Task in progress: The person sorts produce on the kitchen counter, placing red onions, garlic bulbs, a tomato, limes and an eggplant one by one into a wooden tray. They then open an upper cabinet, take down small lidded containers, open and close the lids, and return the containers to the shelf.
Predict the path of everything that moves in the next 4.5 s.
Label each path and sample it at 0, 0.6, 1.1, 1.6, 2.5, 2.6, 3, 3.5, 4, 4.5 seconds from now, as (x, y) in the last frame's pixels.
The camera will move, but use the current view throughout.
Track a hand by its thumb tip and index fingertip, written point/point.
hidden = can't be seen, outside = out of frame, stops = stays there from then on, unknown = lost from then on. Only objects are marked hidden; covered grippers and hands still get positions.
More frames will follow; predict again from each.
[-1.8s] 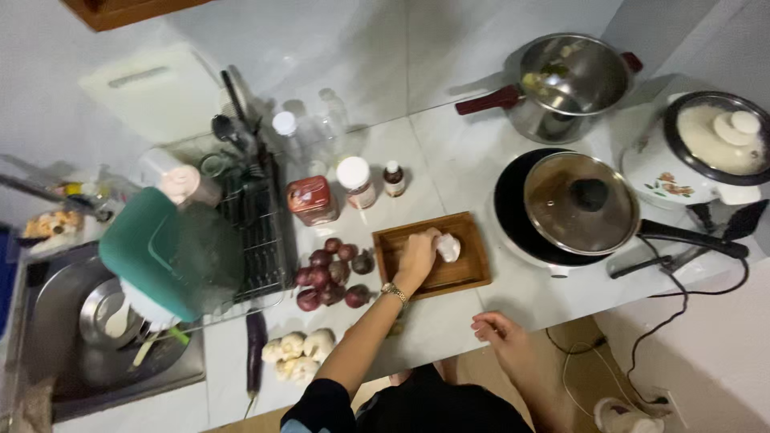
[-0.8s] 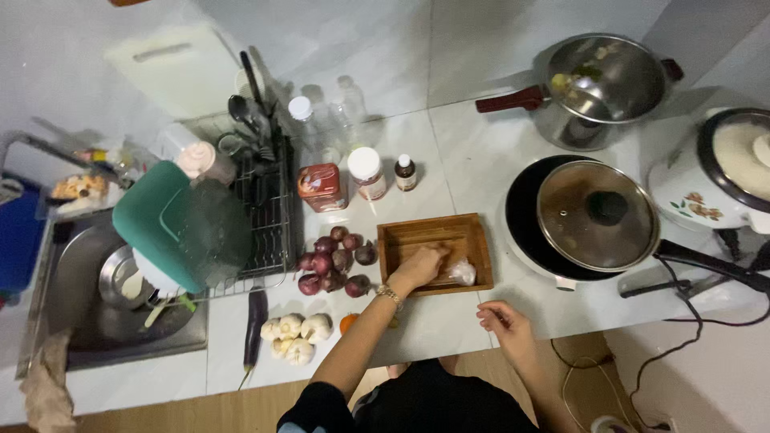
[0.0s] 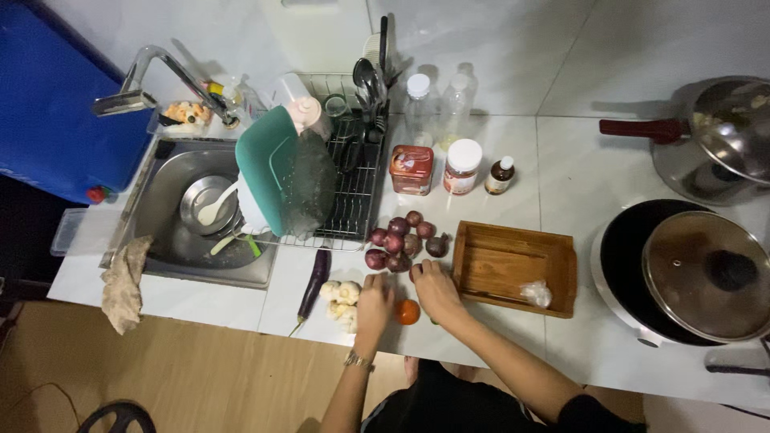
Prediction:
red onion: (416, 273) (415, 282) (475, 253) (490, 254) (490, 254) (501, 253) (534, 251) (487, 245) (469, 244) (469, 244)
dark red onion: (437, 245) (437, 245) (437, 245) (437, 245) (432, 228) (462, 237) (463, 246) (463, 255) (463, 263) (463, 263)
large red onion: (398, 262) (397, 261) (391, 276) (391, 278) (397, 272) (397, 273) (396, 277) (396, 277) (396, 277) (384, 277)
left hand: (390, 290)/(385, 273) (404, 265)/(386, 252) (396, 276)/(384, 258) (391, 282)/(383, 264) (407, 276)/(401, 260) (421, 267)/(419, 252) (501, 253)/(504, 246) (478, 239)/(479, 232) (400, 253)/(401, 242) (363, 285)/(362, 271)
right hand: (420, 283)/(417, 273) (413, 293)/(418, 271) (472, 265)/(480, 241) (490, 258)/(495, 243) (435, 256)/(434, 238) (459, 255)/(466, 230) (520, 255)/(532, 244) (468, 268)/(487, 254) (470, 265)/(478, 256) (380, 288)/(394, 270)

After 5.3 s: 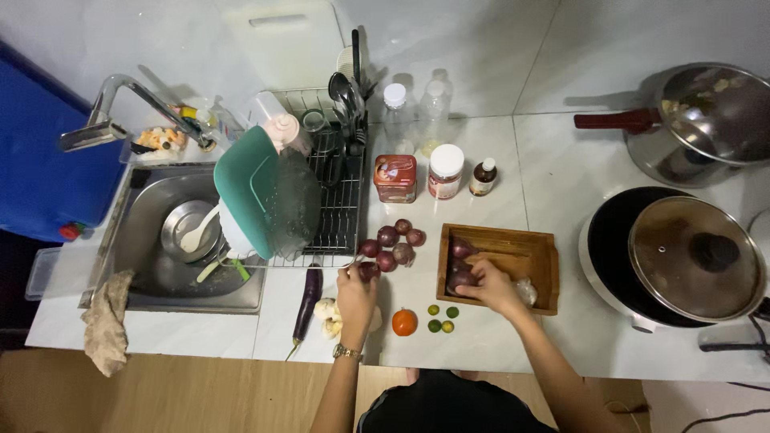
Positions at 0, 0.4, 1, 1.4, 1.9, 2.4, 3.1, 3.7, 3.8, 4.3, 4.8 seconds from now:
red onion: (367, 271) (367, 271) (448, 271) (482, 282) (477, 288) stops
red onion: (386, 261) (386, 261) (386, 261) (386, 261) (386, 261) (389, 261) (510, 261) (499, 259) (475, 285) stops
small red onion: (369, 248) (369, 248) (369, 248) (369, 248) (369, 248) (369, 248) (369, 248) (369, 248) (369, 248) (367, 252) (398, 261)
left hand: (374, 280)/(357, 264) (380, 272)/(351, 259) (457, 282)/(438, 253) (442, 272)/(433, 250) (383, 280)/(376, 262) (391, 270)/(387, 256) (478, 270)/(470, 236) (367, 296)/(363, 281) (362, 297)/(358, 282) (342, 320)/(338, 312) (345, 324)/(341, 313)
right hand: (457, 289)/(472, 274) (471, 278)/(478, 275) (470, 278)/(466, 263) (475, 284)/(485, 276) (480, 279)/(479, 276) (500, 272)/(500, 264) (478, 263)/(485, 243) (471, 269)/(482, 249) (478, 252)/(491, 241) (377, 253)/(373, 246) (403, 270)/(403, 253)

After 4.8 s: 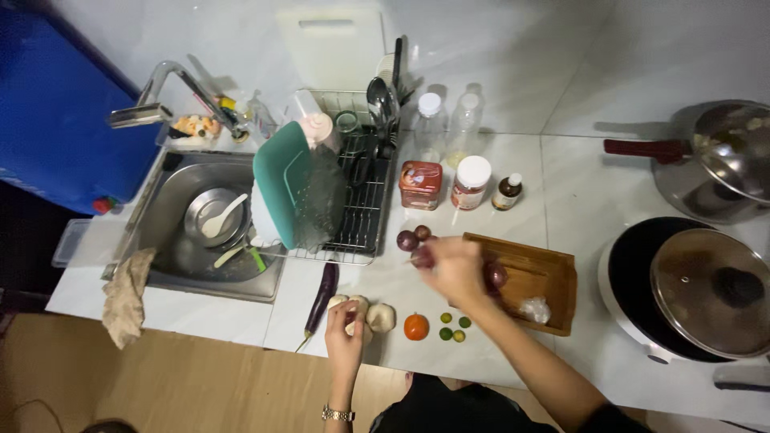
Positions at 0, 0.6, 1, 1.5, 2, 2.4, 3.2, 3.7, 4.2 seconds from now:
red onion: (496, 275) (496, 275) (496, 275) (496, 275) (496, 275) (543, 275) (494, 275) stops
small red onion: (422, 257) (491, 271) (518, 275) (518, 275) (518, 275) (518, 275) (494, 255) (482, 258) (482, 258)
pale red onion: (424, 253) (424, 253) (421, 256) (476, 256) hidden hidden hidden hidden (511, 266)
left hand: (360, 315)/(357, 303) (378, 313)/(375, 300) (369, 324)/(366, 311) (381, 313)/(379, 301) (407, 304)/(405, 290) (413, 300)/(412, 286) (402, 302)/(399, 289) (399, 303)/(397, 290) (416, 245)/(418, 223)
right hand: (424, 269)/(425, 252) (476, 257)/(487, 236) (410, 265)/(414, 247) (469, 267)/(475, 242) (524, 276)/(524, 254) (529, 292)/(528, 267) (485, 270)/(492, 242) (520, 271)/(511, 254) (539, 261)/(535, 251)

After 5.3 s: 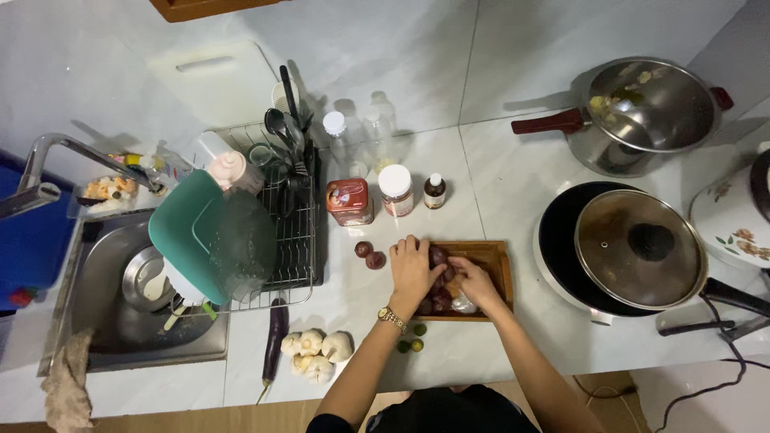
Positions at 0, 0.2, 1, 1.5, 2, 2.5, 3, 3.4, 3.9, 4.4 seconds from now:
small red onion: (375, 260) (379, 257) (401, 264) (453, 278) (454, 283) stops
tiny red onion: (363, 249) (363, 249) (363, 249) (363, 249) (363, 249) (356, 246) (423, 290) (428, 284) hidden hidden
left hand: (443, 266)/(428, 240) (414, 252)/(404, 238) (410, 280)/(401, 261) (453, 293)/(452, 287) (459, 282)/(455, 279) (357, 249)/(357, 240) (434, 303)/(424, 280) (433, 296)/(431, 277) (357, 295)/(349, 279) (296, 393)/(287, 382)
right hand: (458, 275)/(451, 259) (462, 275)/(455, 255) (470, 278)/(457, 250) (469, 250)/(465, 253) (482, 253)/(473, 254) (495, 260)/(481, 258) (478, 267)/(466, 266) (480, 267)/(465, 268) (457, 277)/(450, 275) (337, 369)/(323, 339)

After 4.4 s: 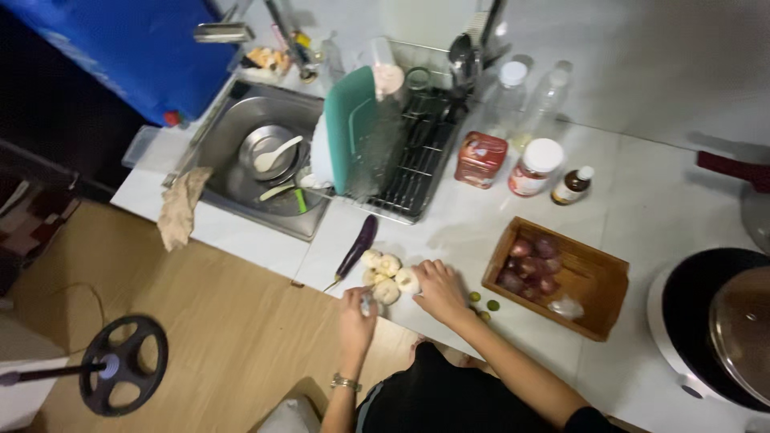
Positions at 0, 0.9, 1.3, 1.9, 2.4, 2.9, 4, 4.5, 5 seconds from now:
small white plastic packet: (567, 308) (567, 308) (567, 308) (567, 308) (567, 308) (567, 308) hidden (559, 263) (528, 218)
large garlic bulb: (408, 280) (588, 264) (580, 265) stops
garlic bulb: (389, 265) (389, 265) (389, 265) (389, 265) (397, 260) (584, 259) hidden (574, 291) (574, 291)
left hand: (373, 300)/(369, 287) (368, 281)/(364, 270) (373, 277)/(369, 267) (353, 291)/(348, 281) (346, 298)/(342, 289) (373, 276)/(372, 266) (356, 279)/(356, 268) (366, 276)/(365, 265) (347, 278)/(345, 269)
right hand: (414, 298)/(412, 266) (582, 279)/(594, 250) (588, 273)/(590, 256) (414, 276)/(402, 256) (406, 269)/(401, 255) (561, 268)/(591, 253) (548, 294)/(574, 305) (561, 270)/(570, 259) (537, 229)/(533, 216)

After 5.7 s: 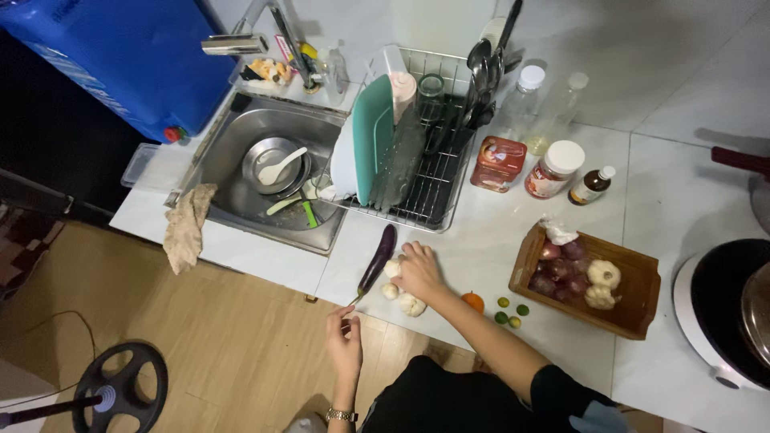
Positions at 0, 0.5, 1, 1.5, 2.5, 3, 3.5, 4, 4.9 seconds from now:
garlic bulb: (393, 267) (545, 263) (613, 272) stops
garlic bulb: (411, 303) (411, 303) (411, 303) (414, 299) (600, 294) (597, 304) stops
small garlic bulb: (390, 290) (390, 290) (390, 290) (390, 290) (390, 290) (390, 290) (390, 286) (476, 283) (629, 315)
garlic clove: (418, 264) (418, 264) (418, 264) (418, 264) (418, 264) (418, 264) (418, 264) (422, 267) (541, 281)
left hand: (356, 318)/(351, 310) (376, 301)/(375, 290) (399, 289)/(401, 278) (389, 300)/(389, 287) (391, 283)/(388, 269) (372, 290)/(368, 278) (345, 312)/(341, 302) (428, 278)/(427, 262) (558, 292)/(557, 274)
right hand: (396, 280)/(401, 263) (537, 279)/(555, 261) (605, 260)/(632, 257) (413, 314)/(415, 279) (589, 306)/(613, 302) (499, 278)/(498, 272) (390, 304)/(383, 289) (472, 297)/(474, 275) (638, 324)/(636, 310)

